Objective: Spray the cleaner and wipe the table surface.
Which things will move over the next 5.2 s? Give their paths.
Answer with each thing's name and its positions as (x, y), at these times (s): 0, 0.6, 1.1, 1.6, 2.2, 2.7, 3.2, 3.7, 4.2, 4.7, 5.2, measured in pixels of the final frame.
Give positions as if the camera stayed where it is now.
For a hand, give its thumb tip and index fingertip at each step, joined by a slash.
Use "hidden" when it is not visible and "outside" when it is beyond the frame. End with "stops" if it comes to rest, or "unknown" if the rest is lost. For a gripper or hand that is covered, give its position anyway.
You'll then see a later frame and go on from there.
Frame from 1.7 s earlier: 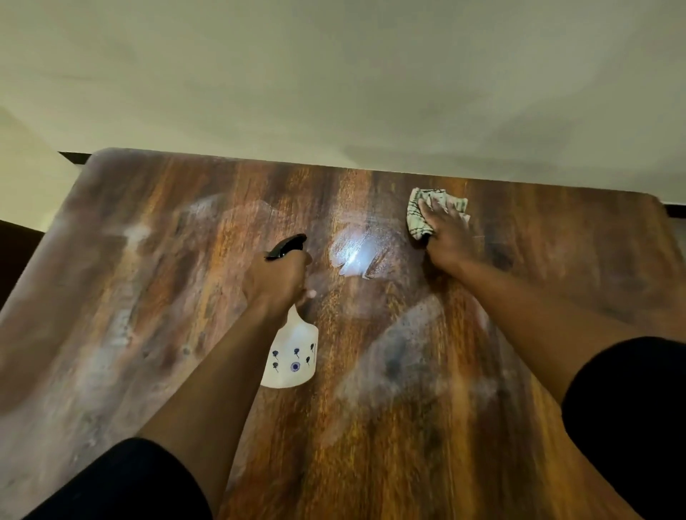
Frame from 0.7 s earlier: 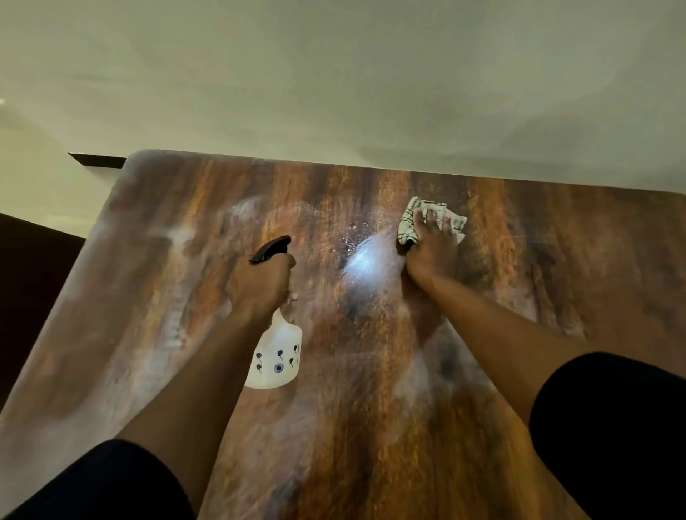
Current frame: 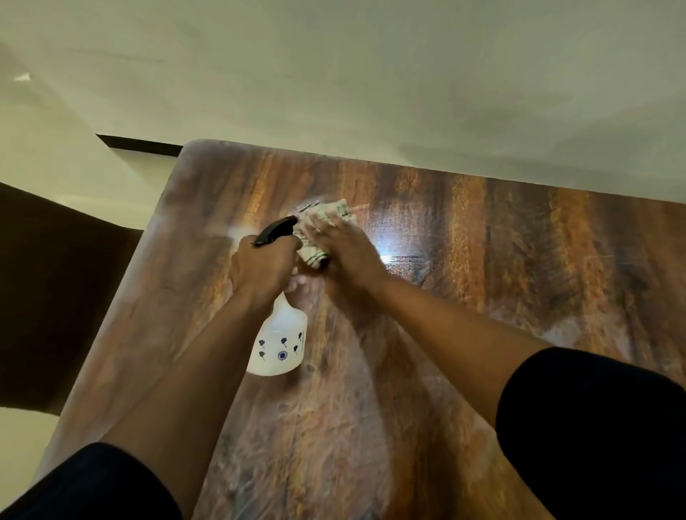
white spray bottle with black trigger: (281, 319) (263, 300) (267, 303) (270, 306) (279, 346) (303, 403) (241, 392) (192, 331) (152, 348) (162, 290) (154, 266)
checked cleaning cloth: (320, 229) (401, 176) (303, 176) (428, 176) (330, 263) (478, 257) (281, 282) (334, 181) (196, 246) (317, 157) (244, 142)
left hand: (295, 245)/(299, 243) (272, 226)/(269, 199) unknown
right hand: (316, 258)/(307, 223) (386, 196)/(393, 157) (308, 200)/(286, 164) (423, 204)/(422, 163) (322, 297)/(315, 254) (461, 281)/(469, 238) (282, 328)/(260, 286) (323, 206)/(326, 168) (196, 289)/(175, 248) (315, 179)/(312, 143) (240, 162)/(233, 125)

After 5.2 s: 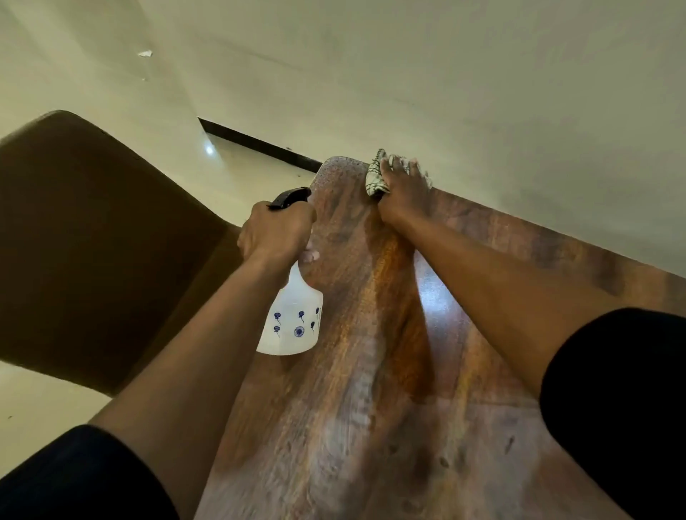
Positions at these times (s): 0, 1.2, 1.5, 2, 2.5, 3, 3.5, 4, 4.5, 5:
white spray bottle with black trigger: (295, 295) (266, 315) (281, 309) (271, 318) (248, 358) (237, 433) (205, 488) (182, 502) outside outside
checked cleaning cloth: (396, 174) (338, 162) (415, 186) (419, 186) (301, 243) (425, 217) (239, 309) (321, 229) (198, 395) (312, 310)
left hand: (310, 211)/(303, 222) (282, 235)/(285, 234) (296, 228)/(302, 241) (288, 234)/(294, 239) (270, 265)/(273, 263) (253, 330)/(257, 346) (215, 368)/(225, 387) (194, 381)/(201, 398) (170, 494)/(175, 499) outside
right hand: (386, 194)/(389, 153) (342, 185)/(326, 142) (404, 209)/(407, 167) (398, 210)/(407, 170) (311, 272)/(284, 231) (405, 240)/(411, 201) (254, 351)/(217, 314) (323, 258)/(304, 213) (223, 432)/(170, 403) (326, 338)/(290, 296)

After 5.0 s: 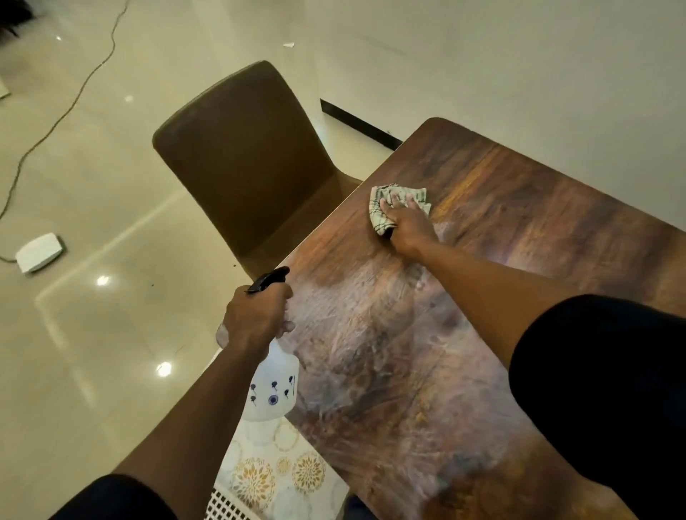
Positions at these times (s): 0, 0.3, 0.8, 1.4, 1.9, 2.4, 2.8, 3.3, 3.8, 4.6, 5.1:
white spray bottle with black trigger: (273, 365) (257, 390) (235, 436) (228, 447) (210, 464) (213, 473) (197, 483) (220, 491) outside outside outside
checked cleaning cloth: (397, 208) (377, 218) (264, 310) (356, 230) (237, 321) (325, 273) (250, 318) (274, 365) (324, 404) (293, 400) (472, 497)
left hand: (290, 289)/(287, 301) (263, 314)/(263, 323) (239, 354)/(245, 364) (242, 364)/(244, 357) (218, 378)/(221, 384) (224, 390)/(228, 398) (208, 397)/(206, 392) (232, 405)/(234, 416) (227, 435)/(228, 445) (239, 430)/(241, 445) (299, 440)/(300, 453)
right hand: (402, 230)/(383, 196) (377, 242)/(361, 210) (283, 339)/(243, 313) (352, 258)/(344, 219) (246, 360)/(216, 326) (327, 304)/(311, 262) (247, 349)/(228, 312) (299, 406)/(257, 367) (348, 452)/(304, 404) (320, 442)/(279, 398) outside/(458, 481)

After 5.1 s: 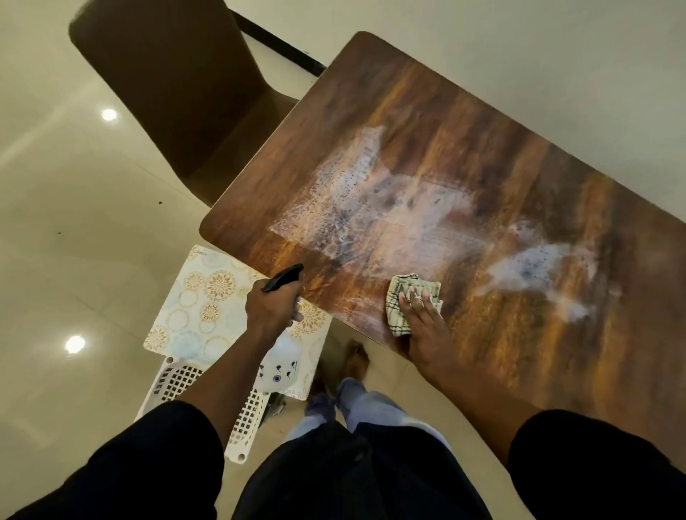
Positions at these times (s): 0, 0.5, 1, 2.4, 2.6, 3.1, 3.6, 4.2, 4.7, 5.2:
white spray bottle with black trigger: (280, 350) (296, 353) (341, 387) (285, 354) (322, 362) (397, 402) (441, 413) (449, 399) (462, 365) (482, 331)
checked cleaning cloth: (413, 302) (336, 292) (421, 353) (316, 287) (358, 310) (455, 366) (559, 402) (529, 357) (535, 340) (547, 339)
left hand: (296, 288)/(297, 298) (313, 290)/(312, 297) (357, 328)/(356, 340) (294, 297)/(300, 312) (335, 310)/(339, 325) (425, 355)/(422, 361) (477, 368)/(460, 371) (487, 352)/(464, 350) (503, 326)/(487, 327) (526, 296)/(514, 291)
right hand: (410, 332)/(404, 295) (342, 322)/(318, 292) (436, 385)/(413, 351) (326, 316)/(300, 287) (363, 339)/(345, 308) (464, 396)/(445, 363) (553, 439)/(550, 395) (515, 382)/(522, 343) (528, 366)/(530, 328) (522, 357)/(536, 327)

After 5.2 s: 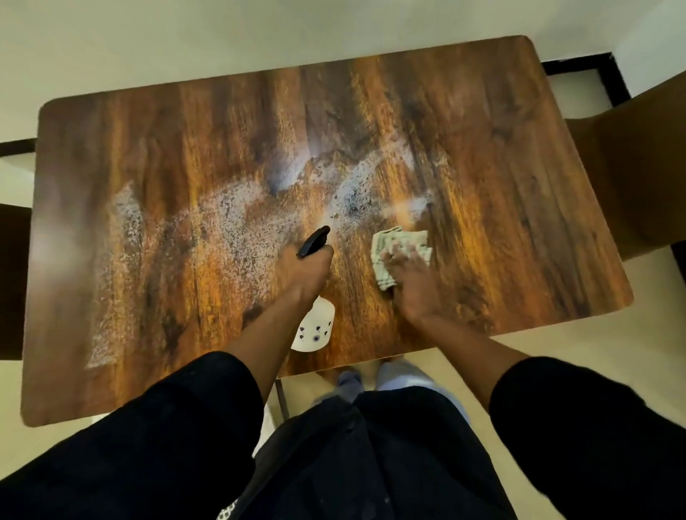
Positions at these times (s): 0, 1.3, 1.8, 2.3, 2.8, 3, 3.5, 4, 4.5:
white spray bottle with black trigger: (317, 311) (374, 271) (386, 247) (380, 233) (384, 220) (384, 216) (366, 237) (333, 285) (289, 323)
checked cleaning cloth: (400, 255) (402, 216) (467, 140) (401, 176) (456, 113) (483, 86) (363, 164) (440, 145) (323, 220)
left hand: (330, 250)/(323, 251) (386, 212)/(381, 224) (398, 190)/(393, 199) (388, 179)/(386, 191) (394, 165)/(387, 179) (395, 159)/(383, 172) (362, 179)/(368, 183) (328, 224)/(329, 220) (280, 266)/(287, 254)
right hand: (392, 286)/(384, 252) (407, 249)/(389, 214) (471, 168)/(456, 134) (401, 209)/(385, 178) (458, 140)/(446, 107) (472, 110)/(475, 80) (373, 197)/(350, 164) (446, 172)/(432, 140) (317, 260)/(304, 223)

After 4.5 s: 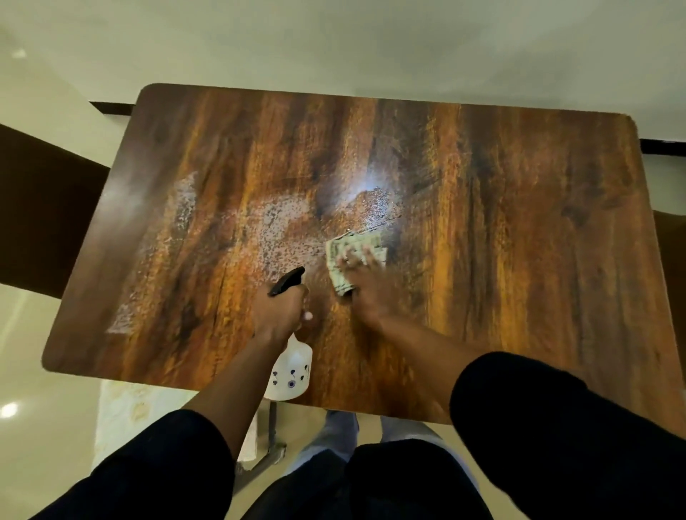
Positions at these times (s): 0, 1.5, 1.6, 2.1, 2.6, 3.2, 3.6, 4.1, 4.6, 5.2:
white spray bottle with black trigger: (293, 355) (244, 316) (241, 315) (220, 324) (213, 338) (215, 380) (227, 409) (239, 423) (208, 395) (190, 348)
checked cleaning cloth: (356, 258) (345, 230) (357, 209) (293, 204) (323, 212) (257, 292) (291, 282) (318, 256) (244, 313) (284, 194)
left hand: (301, 295)/(311, 285) (252, 257)/(255, 260) (247, 255)/(247, 260) (223, 256)/(225, 258) (216, 275)/(203, 286) (217, 312)/(211, 326) (217, 333)/(224, 347) (226, 353)/(235, 362) (198, 326)/(203, 339) (181, 280)/(194, 291)
right hand: (340, 296)/(336, 256) (345, 261)/(336, 223) (358, 237)/(348, 200) (285, 235)/(279, 199) (328, 240)/(315, 206) (275, 321)/(241, 297) (317, 308)/(278, 284) (324, 286)/(302, 253) (272, 333)/(231, 319) (283, 221)/(275, 189)

